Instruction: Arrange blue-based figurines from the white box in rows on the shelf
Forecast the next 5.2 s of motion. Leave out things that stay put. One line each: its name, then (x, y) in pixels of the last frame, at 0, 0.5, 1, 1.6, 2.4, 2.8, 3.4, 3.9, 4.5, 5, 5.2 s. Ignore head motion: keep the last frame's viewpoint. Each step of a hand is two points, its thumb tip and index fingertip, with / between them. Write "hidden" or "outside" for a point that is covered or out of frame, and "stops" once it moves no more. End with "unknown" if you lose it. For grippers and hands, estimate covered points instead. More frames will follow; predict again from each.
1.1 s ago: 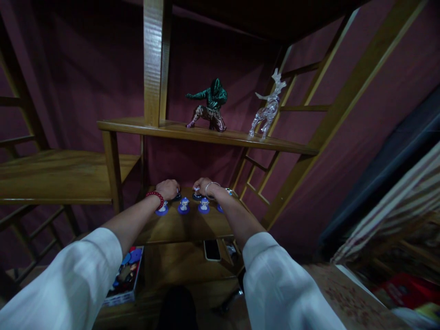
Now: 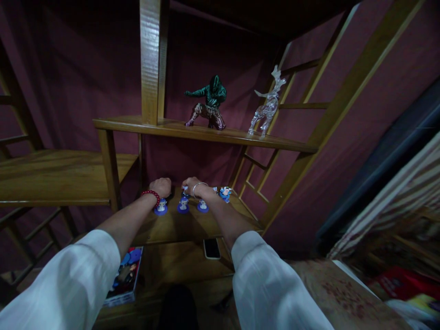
small figurine with black base: (214, 191) (214, 191) (213, 193) (206, 193) stops
left hand: (168, 191)/(169, 187) (173, 190)/(173, 186) (187, 191)/(188, 188) (187, 190)/(191, 189) (187, 191)/(188, 189) (176, 186)/(182, 184) (176, 182)/(179, 180) (205, 232)/(202, 235) stops
right hand: (187, 194)/(183, 192) (199, 188)/(196, 180) (212, 195)/(209, 189) (206, 192)/(203, 190) (204, 195)/(200, 190) (205, 192)/(203, 185) (225, 189)/(224, 182) (225, 195)/(224, 183) (224, 194)/(222, 190) (221, 195)/(219, 189) (221, 195)/(219, 190)

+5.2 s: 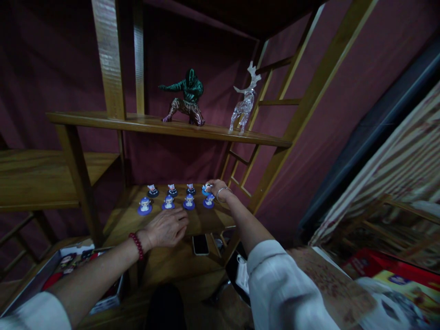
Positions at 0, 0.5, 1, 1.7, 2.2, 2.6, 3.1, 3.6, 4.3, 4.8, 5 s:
left hand: (186, 227)/(185, 228) (185, 227)/(186, 228) (185, 227)/(186, 228) (183, 229)/(182, 231) (170, 235)/(173, 237) (136, 229)/(145, 222) (140, 210)/(138, 197) (142, 207)/(142, 203) (136, 208)/(139, 204) stops

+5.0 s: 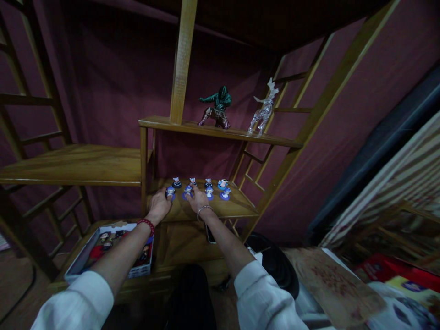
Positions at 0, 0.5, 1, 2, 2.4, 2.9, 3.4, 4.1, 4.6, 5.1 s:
white figurine with blue base: (209, 193) (209, 193) (209, 193) (209, 193) (209, 193) (208, 193) (208, 193) (206, 194) (199, 194) (197, 193)
right hand: (186, 195)/(190, 185) (186, 195)/(189, 187) (185, 195)/(188, 188) (180, 196)/(182, 188) (180, 197)/(182, 188) (210, 195)/(212, 188) (207, 195)/(210, 187) (205, 194)/(207, 192) (198, 194)/(199, 192) (197, 194)/(198, 192)

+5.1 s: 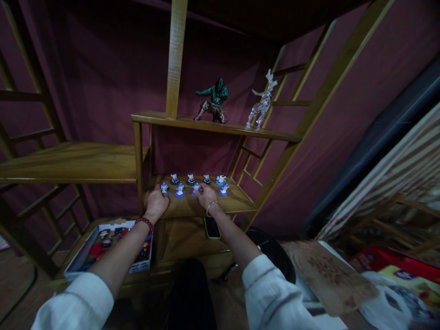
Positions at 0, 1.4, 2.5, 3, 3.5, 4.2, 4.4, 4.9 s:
white figurine with blue base: (223, 191) (224, 188) hidden (216, 188) (212, 188) stops
right hand: (195, 191)/(196, 188) (221, 189)/(226, 181) unknown

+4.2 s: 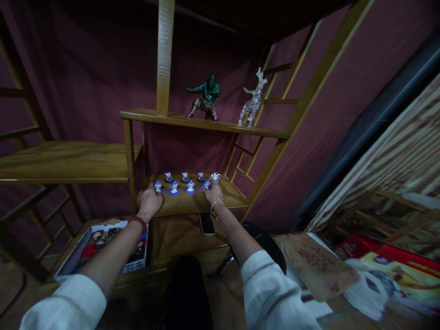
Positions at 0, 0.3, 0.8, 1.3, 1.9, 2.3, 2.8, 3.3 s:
left hand: (158, 191)/(156, 187) (157, 192)/(155, 187) (158, 191)/(155, 184) (158, 191)/(154, 183) (160, 217)/(170, 206) (140, 250)/(153, 246) (114, 263)/(124, 253) (109, 261)/(112, 262)
right hand: (204, 188)/(208, 179) (208, 189)/(211, 179) (208, 189)/(210, 180) (213, 190)/(215, 181) (214, 200)/(214, 194) (170, 232)/(168, 228) (134, 257)/(128, 253) (127, 254)/(124, 251)

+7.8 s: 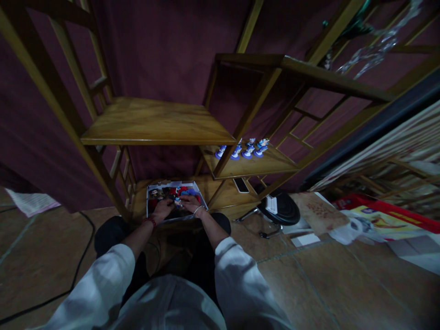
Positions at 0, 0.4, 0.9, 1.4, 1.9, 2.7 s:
right hand: (178, 201)/(178, 199) (177, 199)/(178, 197) (178, 197)/(180, 195) (181, 194)/(179, 191) stops

